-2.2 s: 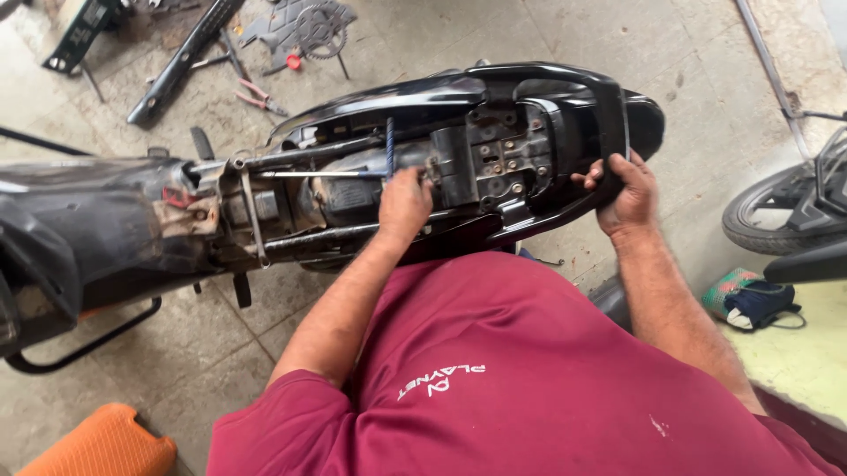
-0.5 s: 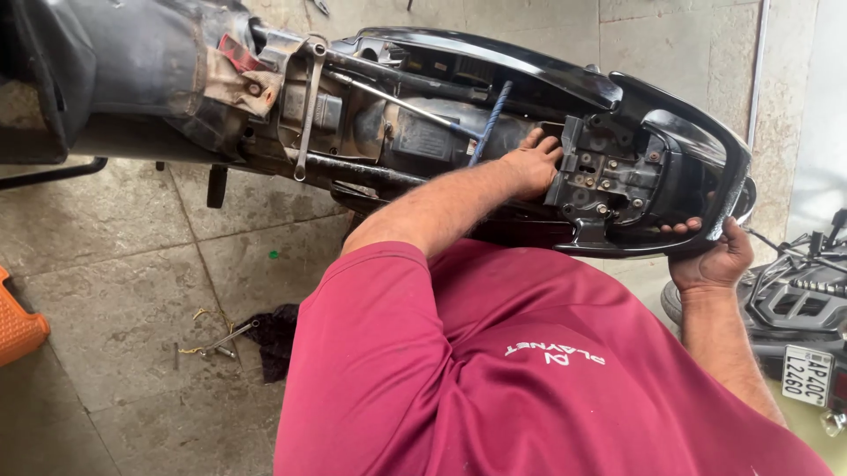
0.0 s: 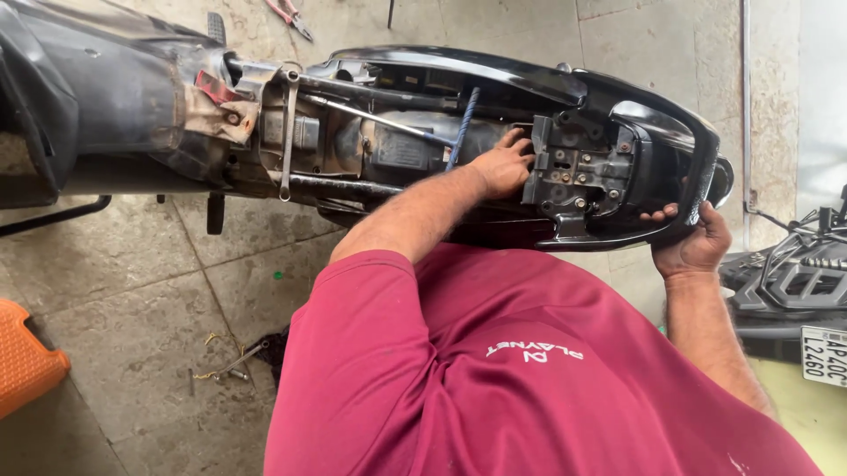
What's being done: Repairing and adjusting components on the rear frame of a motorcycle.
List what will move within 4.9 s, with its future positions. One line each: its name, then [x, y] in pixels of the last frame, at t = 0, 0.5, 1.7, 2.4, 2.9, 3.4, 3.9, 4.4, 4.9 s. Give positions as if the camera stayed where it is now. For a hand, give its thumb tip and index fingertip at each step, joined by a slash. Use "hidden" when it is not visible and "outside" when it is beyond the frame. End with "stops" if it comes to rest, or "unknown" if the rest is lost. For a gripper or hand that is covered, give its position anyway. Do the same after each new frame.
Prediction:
left hand: [516, 182]/[521, 179] [509, 189]/[517, 181] [512, 171]/[520, 157] [547, 217]/[552, 210] [538, 217]/[555, 216] [552, 222]/[565, 197] [550, 218]/[548, 200] [537, 215]/[545, 210] [542, 217]/[556, 203]
right hand: [709, 201]/[687, 184] [702, 206]/[678, 201] [686, 208]/[684, 190] stops

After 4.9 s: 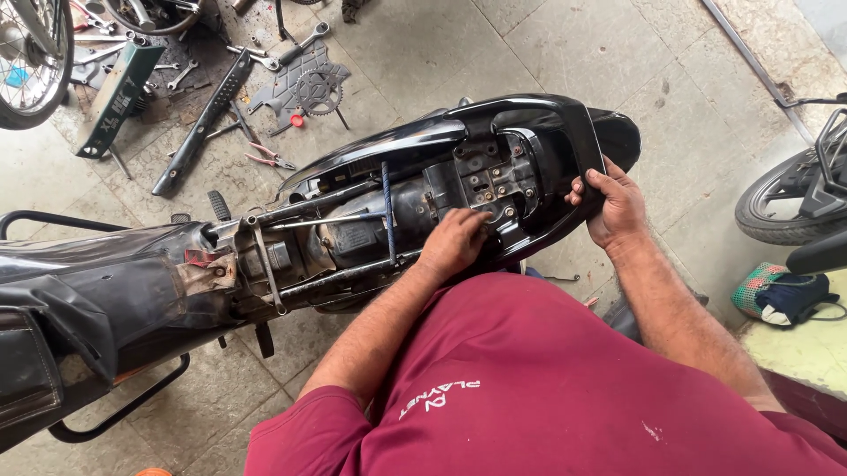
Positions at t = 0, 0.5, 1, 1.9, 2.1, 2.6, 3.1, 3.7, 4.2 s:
left hand: [480, 234]/[487, 216] [479, 232]/[478, 220] [480, 233]/[487, 221] [440, 200]/[430, 202] [457, 193]/[452, 199] [450, 186]/[452, 207] [421, 208]/[426, 201] [466, 217]/[468, 213] [439, 226]/[446, 219]
right hand: [590, 170]/[584, 153] [590, 169]/[583, 152] [590, 169]/[583, 151] [596, 168]/[584, 154] [608, 168]/[595, 154] [446, 225]/[452, 157] [456, 216]/[467, 165] [461, 209]/[469, 158] [446, 207]/[459, 176]

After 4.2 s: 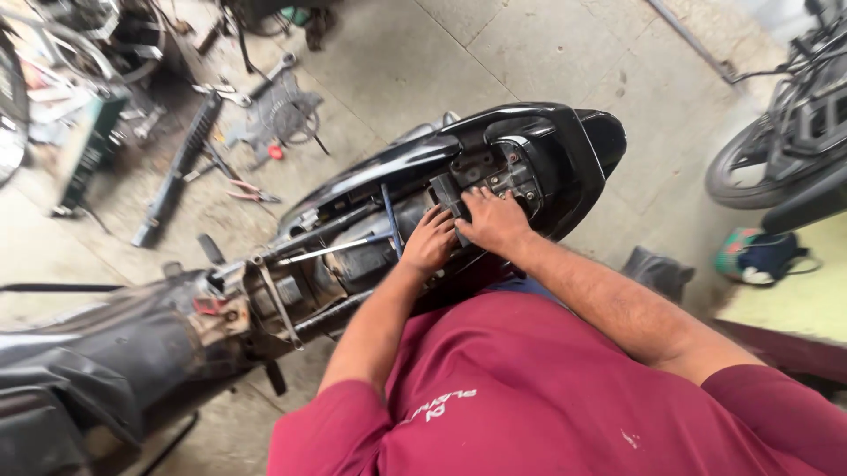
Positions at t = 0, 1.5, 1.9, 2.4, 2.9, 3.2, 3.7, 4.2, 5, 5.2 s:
left hand: [453, 241]/[458, 233] [477, 169]/[493, 153] [481, 164]/[484, 155] [476, 164]/[483, 154] [477, 163]/[488, 145] [477, 166]/[490, 152] [485, 163]/[477, 154] [479, 168]/[484, 155] [484, 166]/[486, 154] [480, 169]/[476, 156]
right hand: [459, 222]/[467, 190] [603, 199]/[620, 171] [607, 202]/[622, 175] [611, 208]/[627, 183] stops

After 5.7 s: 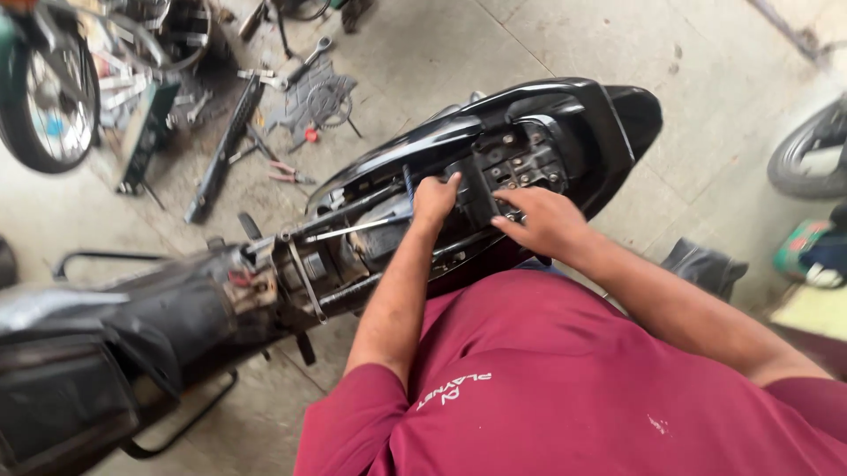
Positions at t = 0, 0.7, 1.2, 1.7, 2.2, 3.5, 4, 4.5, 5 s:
black rubber flap: [475, 193] [485, 185] [487, 188] [483, 191] [469, 190] [452, 192] [474, 216] stops
left hand: [457, 174]/[446, 187] [428, 199]/[430, 200] [450, 210]/[454, 209] [517, 198]/[531, 182] [497, 211]/[507, 194] [415, 211]/[413, 201] [464, 158]/[458, 152] [471, 157]/[458, 159] [465, 164]/[472, 149]
right hand: [496, 222]/[498, 192] [473, 195]/[481, 155] [477, 196]/[481, 159] [475, 201]/[477, 165] [467, 203]/[469, 166] [457, 247]/[456, 202] [513, 270]/[517, 224] [568, 280]/[578, 240] [567, 280]/[575, 240]

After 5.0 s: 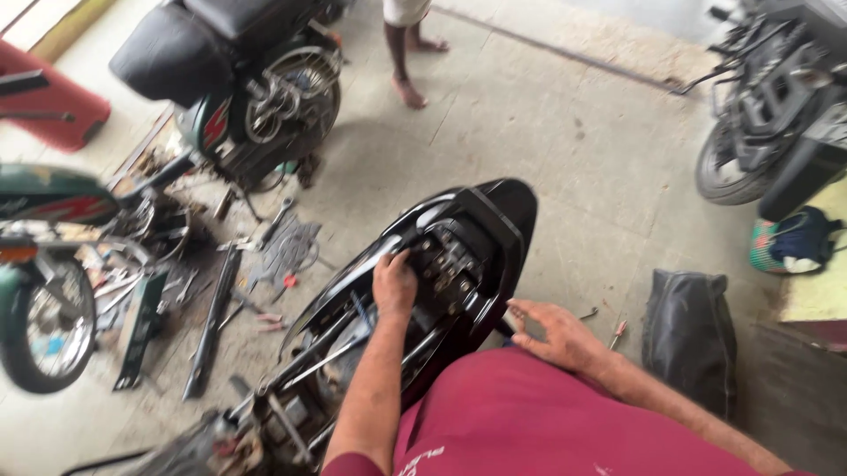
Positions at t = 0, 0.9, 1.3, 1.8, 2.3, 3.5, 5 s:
right hand: [518, 340]/[515, 301] [579, 353]/[581, 332] [616, 382]/[628, 369] [607, 372]/[618, 361] [609, 374]/[620, 363] [598, 365]/[607, 354] [488, 212]/[493, 218]

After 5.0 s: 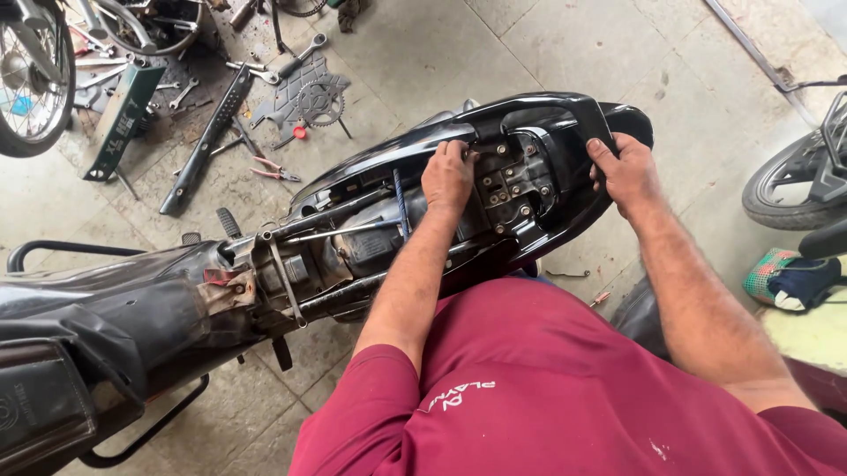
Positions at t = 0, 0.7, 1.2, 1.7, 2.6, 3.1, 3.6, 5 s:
steel ring spanner: [285, 279] [280, 272] [284, 273] [517, 274] [536, 253] [522, 274] [499, 266] [521, 259]
left hand: [476, 153]/[469, 148] [302, 293]/[291, 285] [296, 299]/[289, 308] [460, 284]/[460, 276] [501, 228]/[498, 219] [500, 226]/[494, 216] [499, 229]/[494, 219] [498, 228]/[493, 211]
right hand: [591, 139]/[589, 148] [606, 151]/[605, 150] [596, 142]/[598, 139] [548, 271]/[542, 242] [561, 272]/[560, 275] [530, 298]/[526, 299] [494, 289]/[484, 301] [537, 283]/[529, 295]

